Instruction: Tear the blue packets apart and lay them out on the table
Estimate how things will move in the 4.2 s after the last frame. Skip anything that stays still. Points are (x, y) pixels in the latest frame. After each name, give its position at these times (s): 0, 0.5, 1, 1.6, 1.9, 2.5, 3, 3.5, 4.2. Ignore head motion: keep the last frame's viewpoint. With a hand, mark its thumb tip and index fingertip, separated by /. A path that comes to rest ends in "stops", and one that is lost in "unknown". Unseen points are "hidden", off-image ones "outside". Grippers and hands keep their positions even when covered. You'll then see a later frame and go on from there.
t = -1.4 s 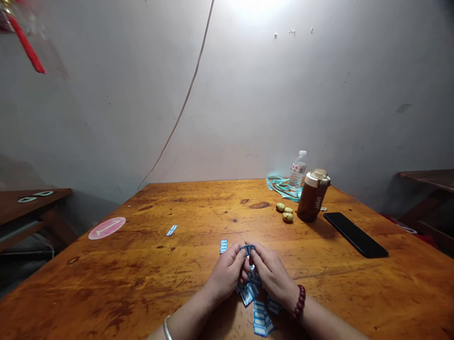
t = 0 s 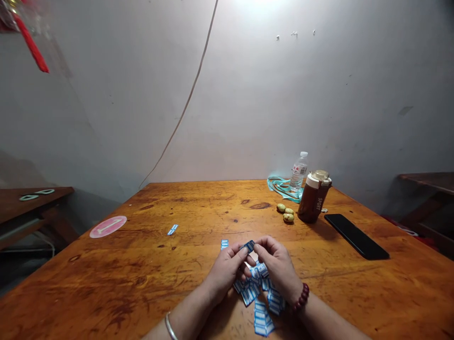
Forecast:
blue and white packet strip: hidden hidden hidden hidden hidden (243, 273) (254, 263) (245, 249) (251, 255)
left hand: (248, 246)/(252, 250) (233, 238)/(237, 237) (247, 260)/(250, 261) (247, 260)/(250, 259) (241, 251)/(247, 249) (252, 279)/(250, 271) (253, 264)/(249, 274) (250, 254)/(245, 257) (250, 251)/(249, 257)
right hand: (256, 242)/(255, 249) (251, 240)/(249, 242) (251, 239)/(247, 241) (249, 244)/(244, 242) (250, 245)/(245, 243) (266, 270)/(259, 260) (265, 259)/(264, 257) (255, 262)/(254, 260) (254, 247)/(252, 247)

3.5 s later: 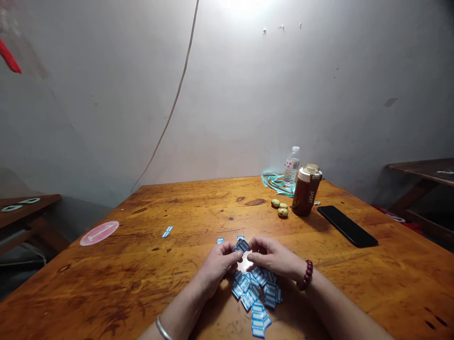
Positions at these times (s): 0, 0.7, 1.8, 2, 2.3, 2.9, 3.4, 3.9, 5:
blue and white packet strip: (240, 247) (245, 253) (232, 242) (233, 242) (234, 244) (237, 248) (244, 252) (228, 239) (232, 241)
left hand: (244, 252)/(240, 256) (244, 249)/(244, 255) (232, 239)/(234, 246) (233, 240)/(234, 246) (234, 241)/(236, 247) (238, 245)/(239, 252) (245, 250)/(249, 256) (229, 238)/(230, 243) (233, 241)/(234, 246)
right hand: (250, 259)/(249, 258) (248, 245)/(246, 245) (244, 286)/(237, 273) (246, 277)/(242, 274) (245, 275)/(244, 277) (244, 254)/(247, 263) (248, 246)/(252, 254) (247, 292)/(241, 279) (241, 272)/(244, 273)

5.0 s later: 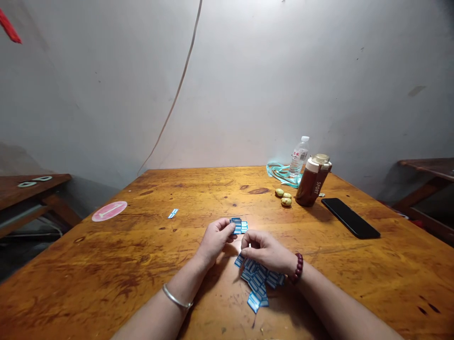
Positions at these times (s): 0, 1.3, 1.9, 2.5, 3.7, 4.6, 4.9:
blue and white packet strip: (236, 225) (243, 233) (243, 234) (242, 231) (239, 228) (243, 233) (243, 234)
left hand: (237, 224)/(237, 229) (246, 232)/(242, 238) (246, 233)/(243, 238) (243, 229)/(239, 235) (239, 227)/(240, 230) (244, 231)/(242, 237) (246, 233)/(244, 238)
right hand: (244, 253)/(247, 253) (250, 230)/(250, 227) (249, 232)/(249, 232) (252, 227)/(252, 226) (256, 265)/(249, 254) (248, 235)/(255, 238) (246, 234)/(251, 234)

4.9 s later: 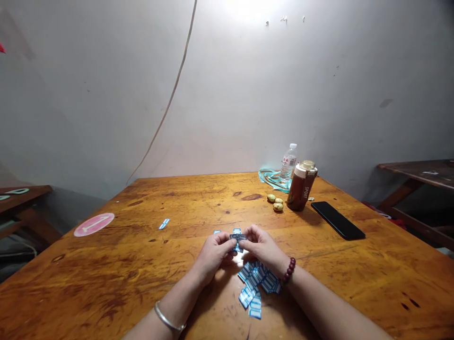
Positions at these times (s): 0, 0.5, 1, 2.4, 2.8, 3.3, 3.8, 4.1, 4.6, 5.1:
blue and white packet strip: (236, 242) (235, 239) (220, 226) (234, 263) (233, 270) stops
blue and white packet stack: (242, 240) (246, 237) (255, 224) (255, 247) (249, 241) (241, 245) (241, 248) (236, 245) (233, 240) (239, 237)
left hand: (238, 240)/(236, 246) (236, 237)/(238, 241) (222, 226)/(223, 229) (237, 260)/(239, 265) (238, 254)/(241, 254) (238, 241)/(245, 248) (242, 243)/(246, 248) (237, 241)/(238, 245) (234, 235)/(234, 240) (237, 235)/(237, 239)
right hand: (239, 242)/(244, 241) (246, 236)/(251, 237) (255, 224)/(259, 226) (254, 246)/(256, 243) (249, 241)/(251, 238) (241, 245)/(241, 240) (244, 241)/(241, 243) (250, 258)/(247, 250) (252, 260)/(255, 261) (242, 236)/(246, 239)

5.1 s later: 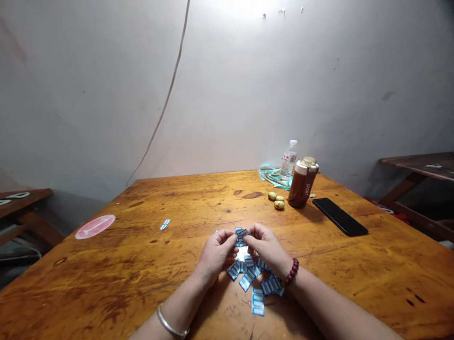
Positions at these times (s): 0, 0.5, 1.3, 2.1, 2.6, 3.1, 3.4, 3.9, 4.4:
left hand: (239, 235)/(239, 238) (236, 235)/(235, 238) (238, 237)/(235, 243) (236, 237)/(235, 241) (242, 240)/(242, 244) (238, 236)/(248, 239) (234, 235)/(241, 240) stops
right hand: (244, 235)/(247, 239) (242, 235)/(250, 241) (241, 238)/(240, 243) (243, 233)/(244, 238) (244, 233)/(246, 239) (242, 238)/(241, 238) (241, 237)/(239, 237) (247, 231)/(243, 233) (244, 233)/(237, 226)

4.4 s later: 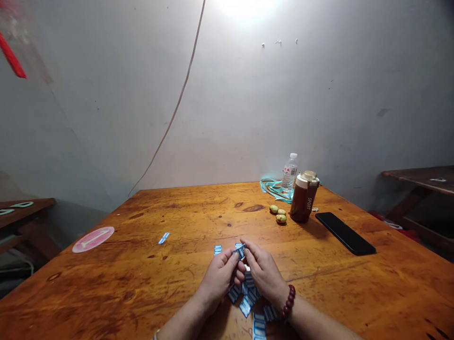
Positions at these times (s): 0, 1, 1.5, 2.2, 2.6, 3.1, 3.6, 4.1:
blue and white packet stack: (240, 252) (238, 258) (237, 252) (258, 245) (258, 247) (259, 247) (258, 247) (260, 244)
left hand: (242, 252)/(245, 258) (237, 249)/(243, 258) (237, 249)/(239, 259) (229, 243)/(233, 243) (232, 246)/(234, 245) (232, 247)/(234, 246) (232, 248)/(234, 247) (236, 251)/(236, 259)
right hand: (245, 250)/(238, 241) (243, 254)/(237, 253) (242, 250)/(241, 256) (261, 240)/(262, 244) (264, 240)/(262, 244) (265, 240)/(263, 244) (264, 240)/(261, 244) (268, 237)/(262, 232)

